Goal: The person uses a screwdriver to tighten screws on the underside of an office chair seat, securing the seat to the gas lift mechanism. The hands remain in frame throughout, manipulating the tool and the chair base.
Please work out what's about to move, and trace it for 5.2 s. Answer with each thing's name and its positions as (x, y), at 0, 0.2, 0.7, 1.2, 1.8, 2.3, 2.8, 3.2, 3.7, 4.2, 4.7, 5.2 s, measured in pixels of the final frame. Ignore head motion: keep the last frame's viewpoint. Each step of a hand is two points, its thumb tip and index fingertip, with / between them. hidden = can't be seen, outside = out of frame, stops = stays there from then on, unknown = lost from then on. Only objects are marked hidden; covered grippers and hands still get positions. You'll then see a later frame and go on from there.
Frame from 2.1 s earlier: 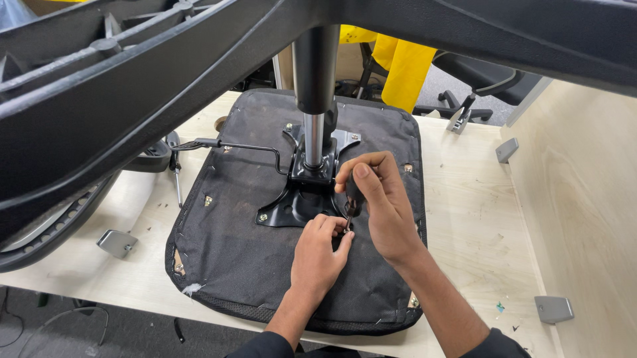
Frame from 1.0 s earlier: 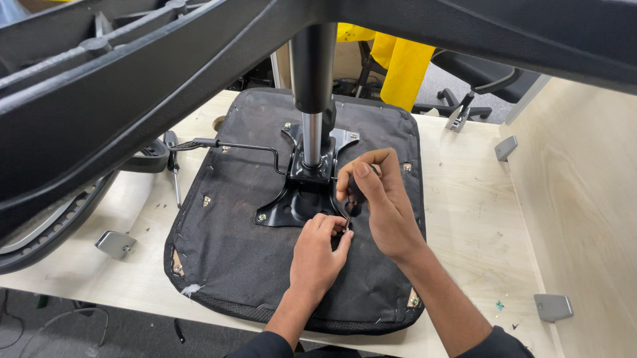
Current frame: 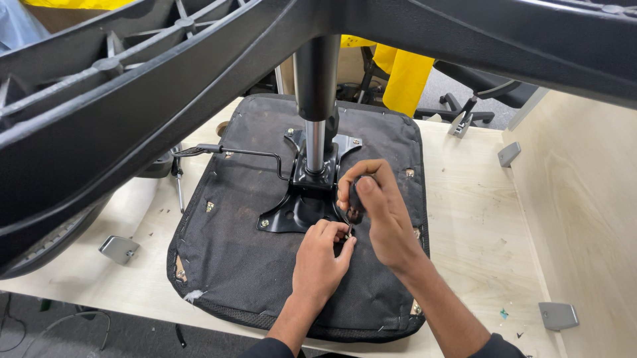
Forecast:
right hand: (367, 175)/(350, 181) (362, 176)/(352, 182) (360, 173)/(359, 176) (363, 175)/(359, 173) (361, 173)/(353, 174) (373, 171)/(357, 177) (379, 162)/(356, 171) (371, 171)/(355, 179) (368, 171)/(361, 177) (368, 172)/(367, 172) (375, 168)/(355, 176) (369, 172)/(353, 180)

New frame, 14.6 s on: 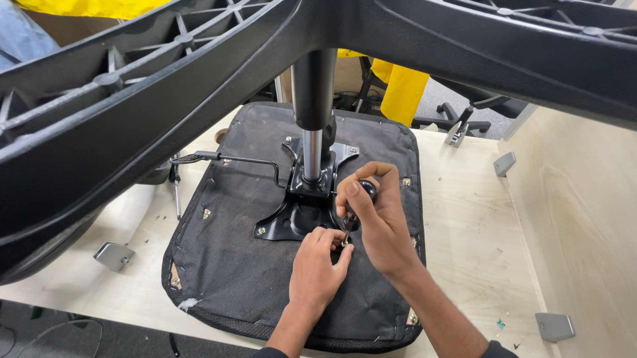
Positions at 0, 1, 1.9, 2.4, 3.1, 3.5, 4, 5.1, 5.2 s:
right hand: (355, 187)/(355, 180) (353, 187)/(341, 187) (366, 181)/(343, 188) (365, 182)/(347, 188) (362, 183)/(346, 190) (357, 185)/(352, 188) (361, 184)/(347, 186) (358, 187)/(348, 192) (354, 190)/(348, 192)

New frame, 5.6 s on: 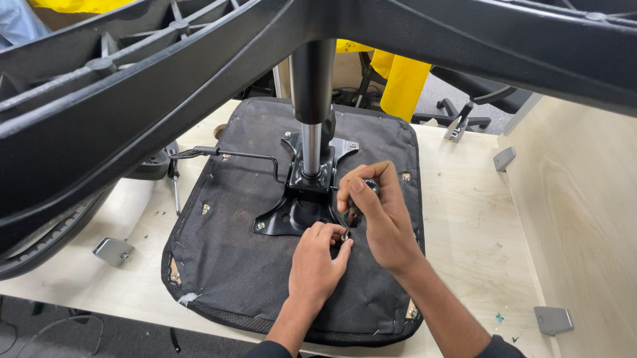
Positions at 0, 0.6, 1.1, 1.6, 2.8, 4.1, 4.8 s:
black-handled screwdriver: (355, 208) (355, 205) (352, 206) (369, 214) (366, 214) (357, 211) (360, 215)
right hand: (359, 181)/(357, 183) (365, 178)/(346, 182) (367, 178)/(346, 187) (374, 191)/(377, 186) (374, 194)/(373, 186) (374, 187)/(358, 186) (376, 188)/(364, 189)

